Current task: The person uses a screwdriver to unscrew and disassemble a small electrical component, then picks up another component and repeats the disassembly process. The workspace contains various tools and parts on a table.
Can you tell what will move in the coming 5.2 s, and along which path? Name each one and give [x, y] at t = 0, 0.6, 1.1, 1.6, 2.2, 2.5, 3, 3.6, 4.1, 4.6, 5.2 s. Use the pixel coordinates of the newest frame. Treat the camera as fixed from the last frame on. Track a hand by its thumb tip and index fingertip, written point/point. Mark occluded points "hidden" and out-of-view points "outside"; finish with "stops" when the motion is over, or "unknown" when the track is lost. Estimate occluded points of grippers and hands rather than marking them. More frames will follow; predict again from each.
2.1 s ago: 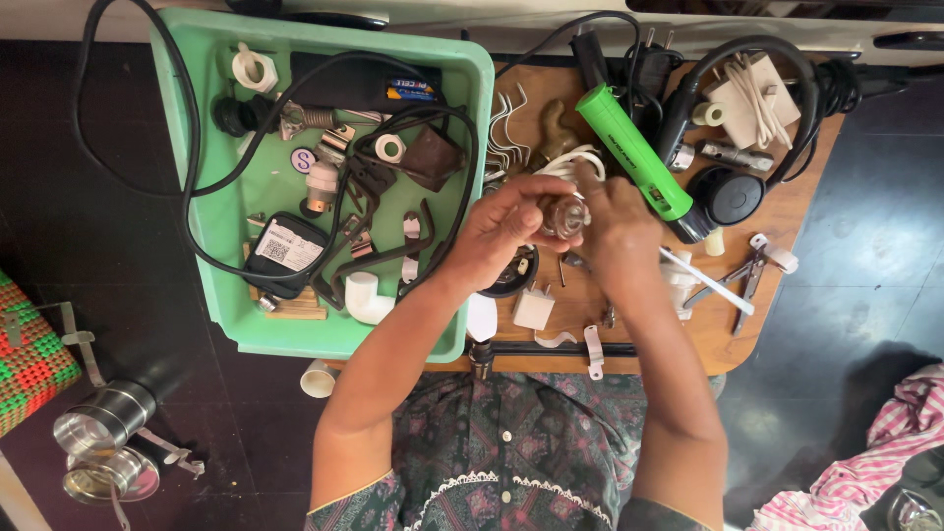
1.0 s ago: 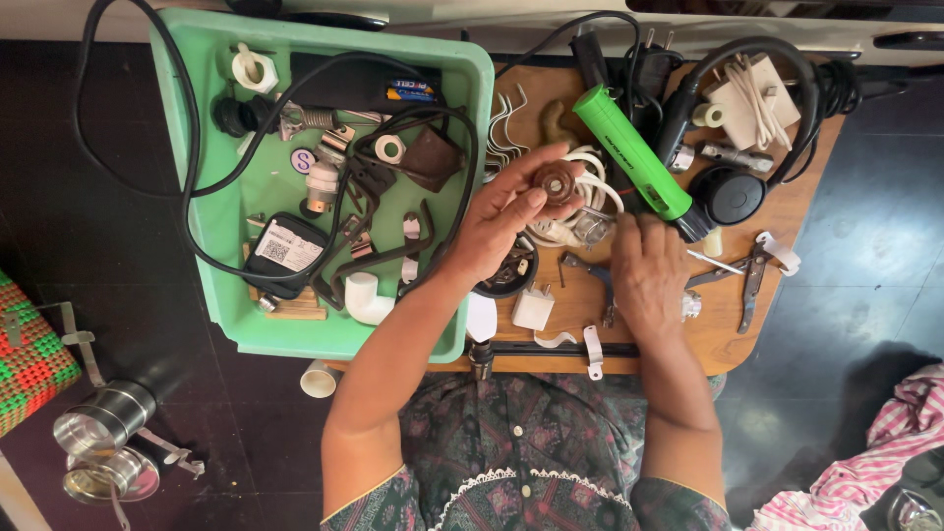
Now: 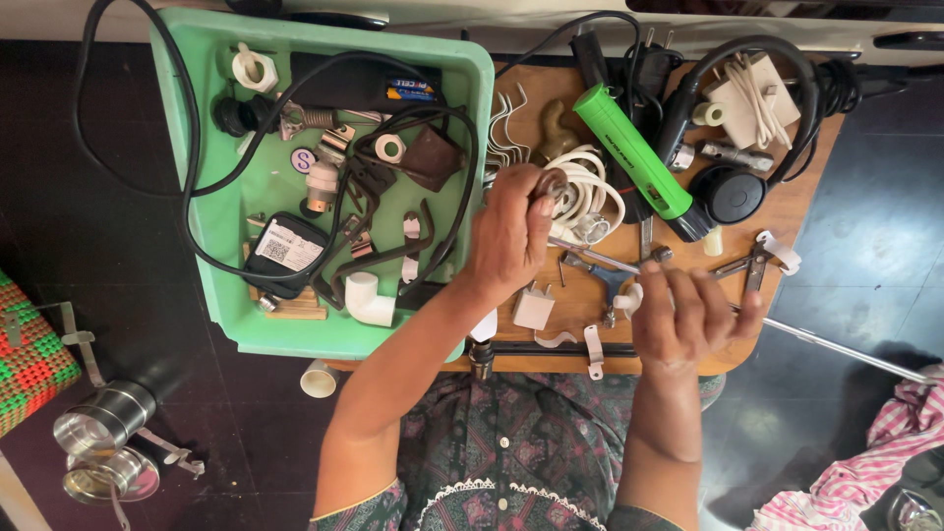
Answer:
small round brown electrical component: [552, 186] [556, 189] [581, 182] [588, 208] [564, 187] stops
long thin metal screwdriver rod: [740, 310] [755, 322] [790, 247] [799, 217] [776, 231] [775, 226] [774, 225] [772, 210] [769, 207] [768, 212] [769, 201]
left hand: [543, 200]/[538, 176] [548, 197]/[548, 178] [577, 212]/[589, 149] [568, 215]/[587, 185] [553, 193]/[572, 148] [557, 192]/[575, 151] [564, 197]/[582, 160] stops
right hand: [656, 274]/[658, 262] [626, 273]/[621, 260] [800, 261]/[788, 240] [811, 222]/[774, 213] [750, 235]/[743, 213] [752, 226]/[745, 209] [749, 225]/[742, 208] [744, 207]/[732, 197] [714, 204]/[737, 185] [744, 213]/[723, 196] [712, 197]/[737, 168]

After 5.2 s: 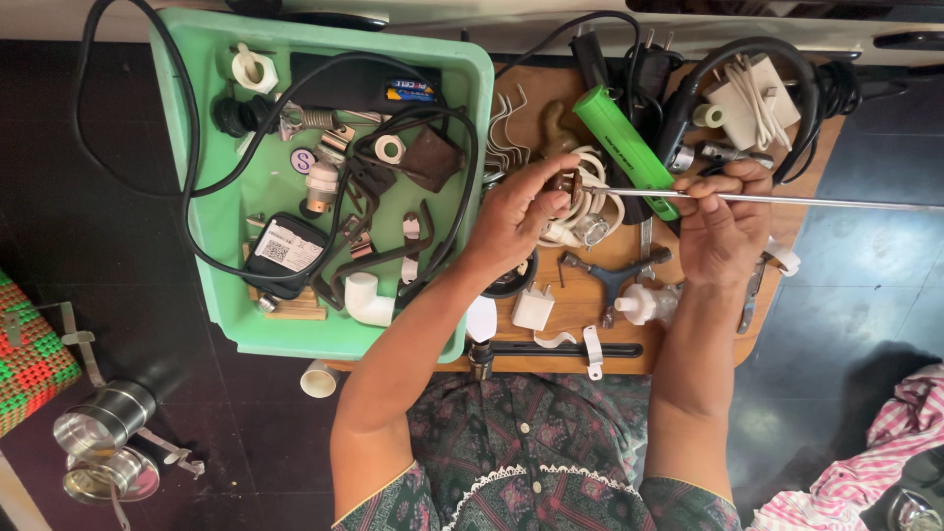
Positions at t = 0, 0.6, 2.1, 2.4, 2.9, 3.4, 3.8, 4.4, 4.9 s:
long thin metal screwdriver rod: [767, 199] [767, 202] [770, 207] [752, 229] [772, 230] [771, 223] [769, 212] [766, 210] [769, 197]
right hand: [711, 195]/[735, 167] [709, 204]/[711, 195] [740, 206]/[720, 197] [693, 234]/[685, 220] [746, 235]/[731, 214] [741, 223]/[730, 208] [739, 209]/[726, 200] [731, 209]/[723, 197] [722, 201]/[712, 188]

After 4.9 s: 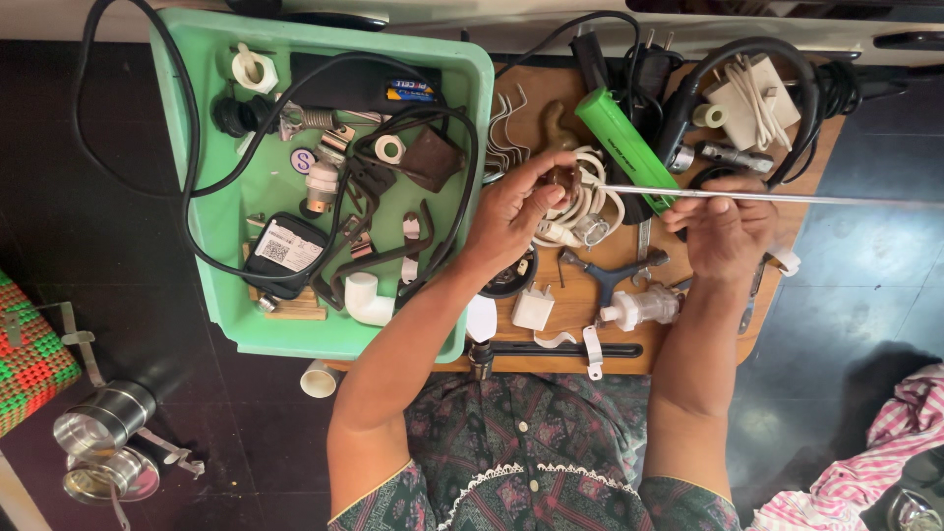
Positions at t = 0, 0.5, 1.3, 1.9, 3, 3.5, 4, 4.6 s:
long thin metal screwdriver rod: [770, 198] [767, 239] [770, 214] [766, 221] stops
left hand: [562, 188]/[571, 157] [561, 192]/[569, 158] [540, 179]/[560, 147] [547, 180]/[565, 151] [545, 178]/[564, 146] [546, 176]/[563, 145] [549, 178]/[559, 145] [556, 183]/[565, 152]
right hand: [723, 201]/[712, 188] [728, 220]/[700, 231] [722, 210]/[718, 199] [713, 212]/[712, 201] [716, 209]/[719, 204] [717, 212]/[719, 201] [702, 215]/[703, 202] [713, 204]/[709, 203]

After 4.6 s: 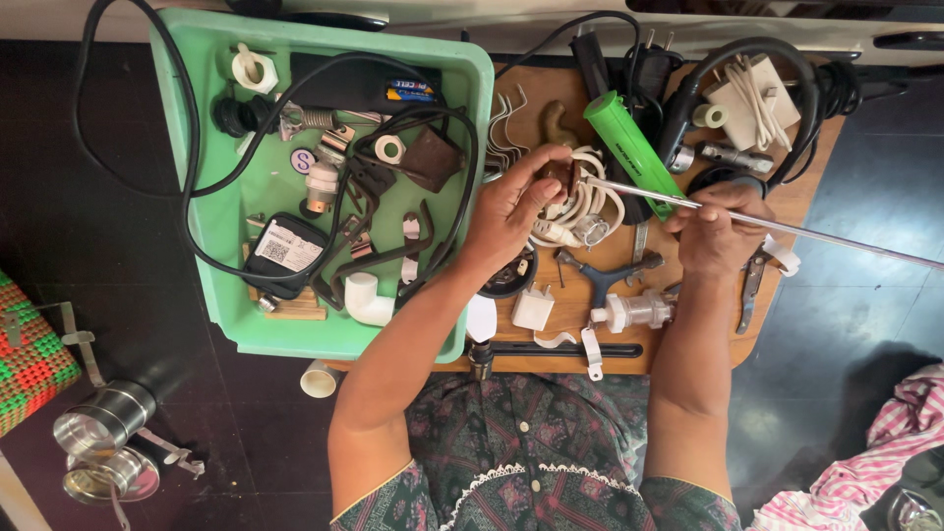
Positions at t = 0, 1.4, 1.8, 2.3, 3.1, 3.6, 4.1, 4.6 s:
left hand: [555, 183]/[565, 152] [570, 198]/[578, 163] [562, 188]/[573, 160] [567, 198]/[573, 163] [541, 175]/[562, 148] [551, 180]/[569, 149] [551, 178]/[568, 149] [557, 182]/[567, 149]
right hand: [712, 204]/[709, 203] [736, 217]/[708, 207] [721, 213]/[712, 202] [717, 211]/[714, 214] [736, 216]/[725, 201] [724, 216]/[714, 204] [725, 207]/[713, 198] [719, 207]/[714, 201]

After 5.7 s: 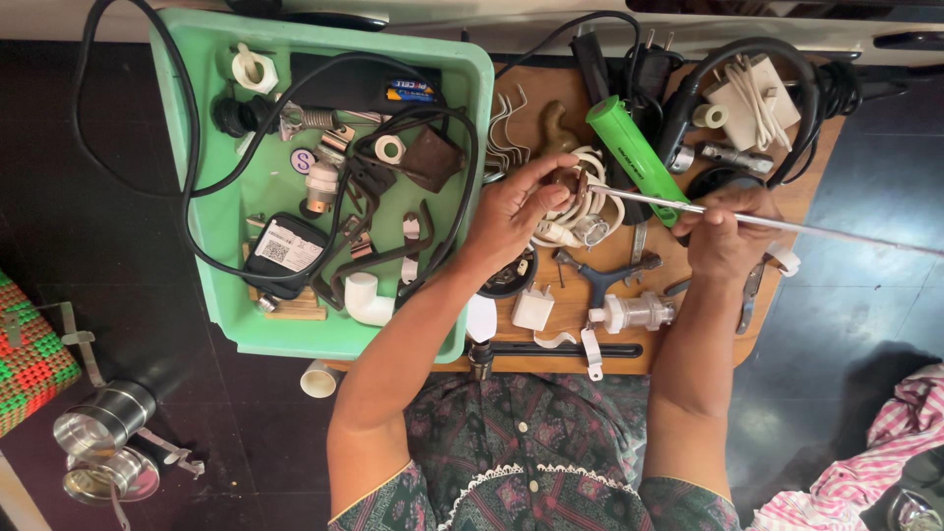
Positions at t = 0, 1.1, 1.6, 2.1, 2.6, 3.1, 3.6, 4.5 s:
long thin metal screwdriver rod: [767, 221] [767, 238] [770, 236] [767, 245] [766, 233] stops
right hand: [720, 213]/[718, 208] [717, 216]/[712, 227] [736, 221]/[736, 217] [716, 228]/[713, 218] [722, 216]/[714, 213] [734, 217]/[726, 214] [725, 218]/[719, 214] [707, 222]/[708, 209]

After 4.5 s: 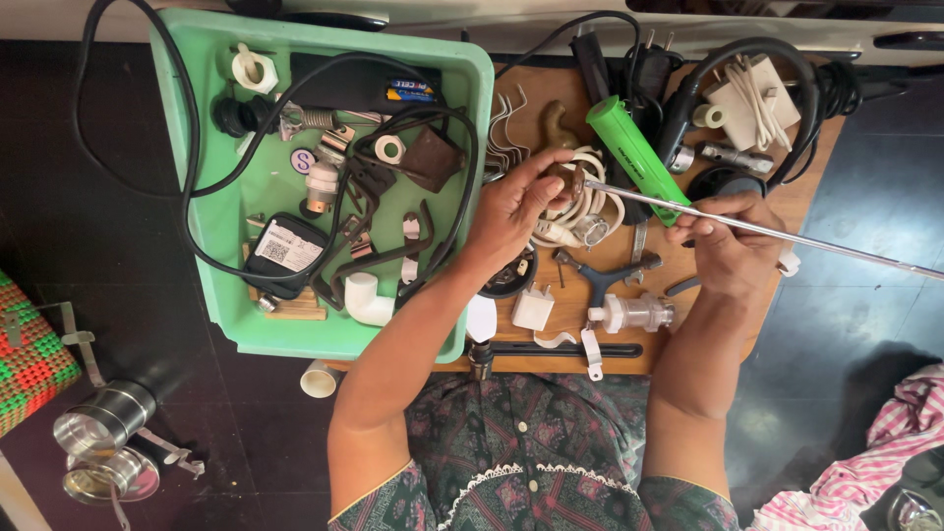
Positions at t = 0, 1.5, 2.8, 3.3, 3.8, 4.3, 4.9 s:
small round brown electrical component: [568, 181] [571, 186] [571, 187] [574, 193] [571, 189] [580, 196] [568, 191]
long thin metal screwdriver rod: [765, 232] [767, 221] [766, 215] [771, 224] [767, 212] [769, 224] [765, 236]
left hand: [557, 181]/[567, 153] [565, 191]/[573, 161] [569, 195]/[574, 163] [571, 199]/[579, 167] [570, 195]/[576, 163] [576, 207]/[584, 174] [551, 180]/[576, 163]

